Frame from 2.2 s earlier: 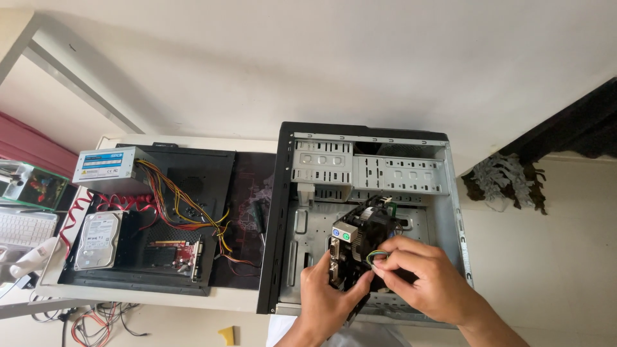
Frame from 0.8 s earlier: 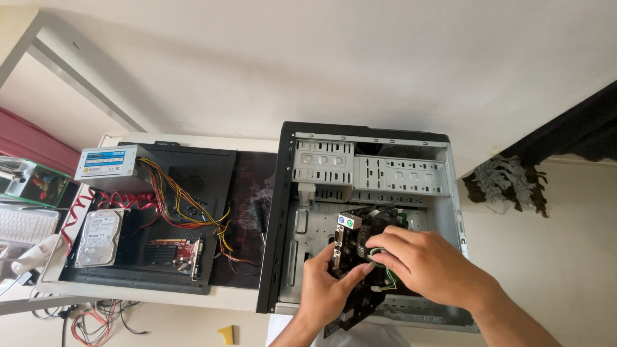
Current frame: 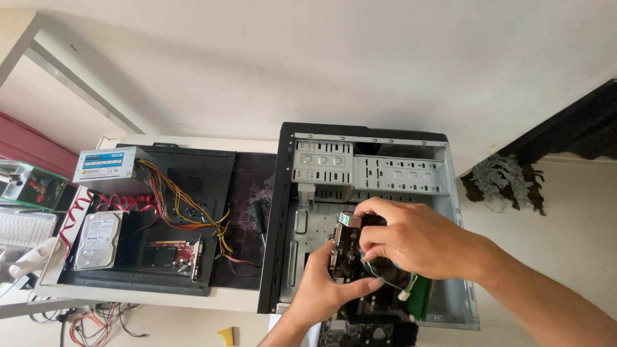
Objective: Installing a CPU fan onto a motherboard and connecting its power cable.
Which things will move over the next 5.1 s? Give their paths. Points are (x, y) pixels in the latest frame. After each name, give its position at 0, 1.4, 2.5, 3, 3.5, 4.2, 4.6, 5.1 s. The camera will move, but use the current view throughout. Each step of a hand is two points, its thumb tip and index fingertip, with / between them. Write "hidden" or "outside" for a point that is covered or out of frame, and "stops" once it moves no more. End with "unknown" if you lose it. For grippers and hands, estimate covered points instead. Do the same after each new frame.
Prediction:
black motherboard with Intel CPU fan: (376, 278) (374, 297) stops
green and yellow CPU fan cable: (382, 277) (380, 299) (380, 279) (381, 280) (381, 280) stops
left hand: (378, 278)/(364, 256) (368, 293)/(362, 274) (381, 299)/(364, 264) (384, 301)/(358, 281) (384, 301)/(357, 283) (382, 300)/(347, 291) stops
right hand: (370, 250)/(378, 253) (365, 265)/(375, 275) (389, 300)/(399, 282) (387, 305)/(408, 328) (384, 303)/(414, 325) (383, 300)/(415, 320) (382, 299)/(401, 324) (381, 299)/(403, 323)

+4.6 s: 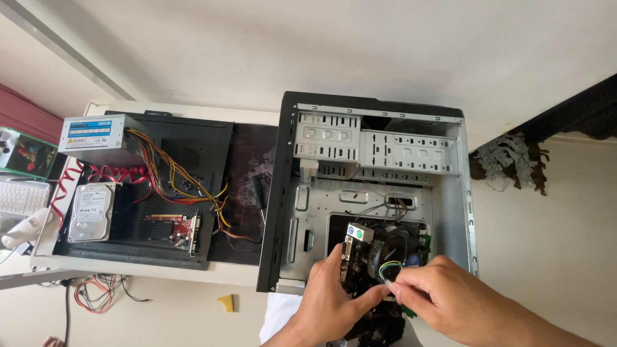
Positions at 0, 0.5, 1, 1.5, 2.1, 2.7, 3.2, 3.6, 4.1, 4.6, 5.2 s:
black motherboard with Intel CPU fan: (381, 285) (381, 285) (380, 285) (379, 278) (395, 285) (397, 284) (395, 282) (395, 280) (400, 283) (386, 281) (383, 287)
green and yellow CPU fan cable: (386, 265) (386, 265) (385, 264) (383, 260) (383, 275) (382, 273) (376, 271) (378, 272) (385, 275) (377, 270) (373, 260)
left hand: (388, 288)/(355, 274) (388, 287)/(352, 277) (389, 287)/(348, 278) (384, 278)/(358, 260) (370, 277)/(370, 247) (372, 274)/(366, 252) (363, 271)/(360, 254) (366, 267)/(366, 250) (364, 269)/(368, 250) (354, 243)/(361, 243) (344, 240)/(345, 266)
right hand: (390, 287)/(409, 313) (389, 287)/(411, 313) (387, 287)/(420, 309) (389, 285)/(421, 305) (431, 232)/(414, 229) (425, 223)/(411, 220) (421, 222)/(408, 217) (423, 220)/(409, 216) (431, 222)/(415, 219) (429, 219)/(425, 209) (376, 260)/(388, 267)

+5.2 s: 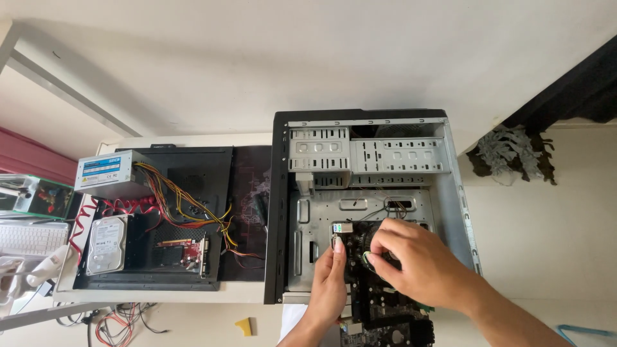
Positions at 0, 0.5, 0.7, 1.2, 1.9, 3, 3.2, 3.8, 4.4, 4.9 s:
black motherboard with Intel CPU fan: (380, 283) (370, 266) (368, 259) stops
green and yellow CPU fan cable: (367, 258) (347, 259) (343, 257) (336, 249) (346, 247) (336, 239) (334, 241) (341, 245) (334, 242) (339, 241)
left hand: (339, 242)/(342, 267) (315, 235)/(332, 252) (317, 233)/(320, 262) (326, 233)/(322, 261) (328, 233)/(318, 260) (343, 244)/(335, 236) (341, 247)/(333, 235) (332, 238)/(334, 238) (346, 245)/(338, 236) (333, 244)/(331, 237)
right hand: (370, 258)/(382, 263) (356, 282)/(354, 272) (352, 279)/(351, 267) (344, 263)/(343, 245) (360, 260)/(360, 252) (363, 251)/(357, 244) (361, 256)/(355, 248) (363, 255)/(361, 252) stops

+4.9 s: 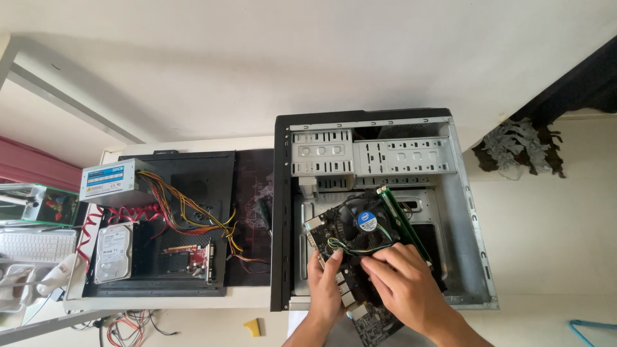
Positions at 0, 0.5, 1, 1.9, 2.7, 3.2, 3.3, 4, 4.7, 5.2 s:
green and yellow CPU fan cable: (345, 248) (347, 248) (351, 250) (353, 250) (353, 249) (342, 241) (342, 241) (345, 240) (353, 247) (361, 249)
left hand: (338, 250)/(337, 242) (337, 246)/(318, 249) (341, 247)/(328, 269) (343, 248)/(350, 248) (341, 248)/(336, 269) (334, 243)/(317, 243) (332, 241)/(319, 241) (352, 256)/(341, 239) (357, 255)/(346, 230) (357, 252)/(351, 230)
right hand: (366, 266)/(364, 260) (375, 271)/(374, 259) (380, 280)/(379, 274) (379, 270)/(379, 266) (373, 268)/(374, 263) (430, 228)/(430, 221) (432, 229)/(421, 213) (425, 234)/(440, 211) (374, 269)/(377, 263) (386, 273)/(384, 264)

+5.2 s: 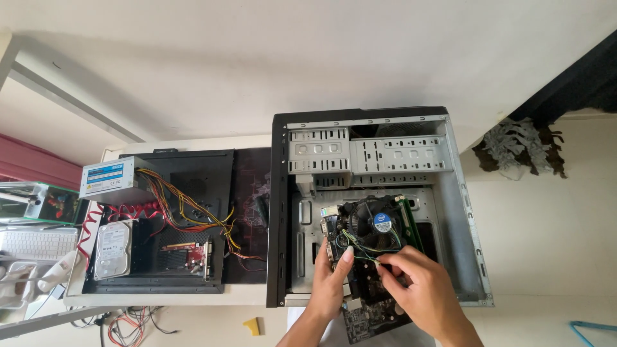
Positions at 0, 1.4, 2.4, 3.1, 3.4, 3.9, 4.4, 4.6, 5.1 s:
left hand: (351, 248)/(346, 227) (353, 250)/(350, 230) (356, 250)/(355, 235) (353, 247)/(353, 233) (348, 243)/(353, 235) (354, 240)/(354, 231) (355, 244)/(356, 235) stops
right hand: (380, 271)/(378, 261) (372, 269)/(368, 259) (373, 266)/(372, 260) (373, 272)/(365, 256) (371, 268)/(368, 254) (372, 272)/(368, 256) (375, 271)/(373, 261) (377, 270)/(373, 263) (383, 271)/(377, 259)

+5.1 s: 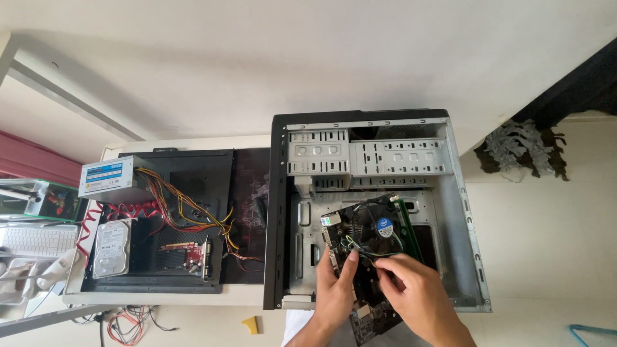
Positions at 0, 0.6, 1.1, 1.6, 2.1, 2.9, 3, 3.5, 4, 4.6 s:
black motherboard with Intel CPU fan: (374, 264) (373, 265) (373, 265) (373, 265) (371, 263) (370, 259) (370, 260) (367, 260) (353, 267) (298, 283)
green and yellow CPU fan cable: (357, 247) (356, 247) (356, 247) (355, 247) (352, 247) (342, 247) (345, 248) (344, 251) (328, 255) (273, 274)
left hand: (354, 249)/(356, 238) (354, 251)/(356, 238) (354, 251)/(356, 241) (353, 251)/(356, 240) (363, 261)/(353, 241) (358, 261)/(345, 240) (359, 263)/(347, 243) (360, 267)/(348, 242) (344, 270)/(332, 246) (286, 288)/(279, 262)
right hand: (380, 275)/(374, 262) (376, 279)/(377, 275) (375, 280)/(376, 275) (375, 277)/(374, 271) (373, 270)/(369, 257) (384, 261)/(423, 212) (376, 266)/(423, 210) (370, 264)/(413, 211) (356, 267)/(394, 213) (306, 287)/(335, 230)

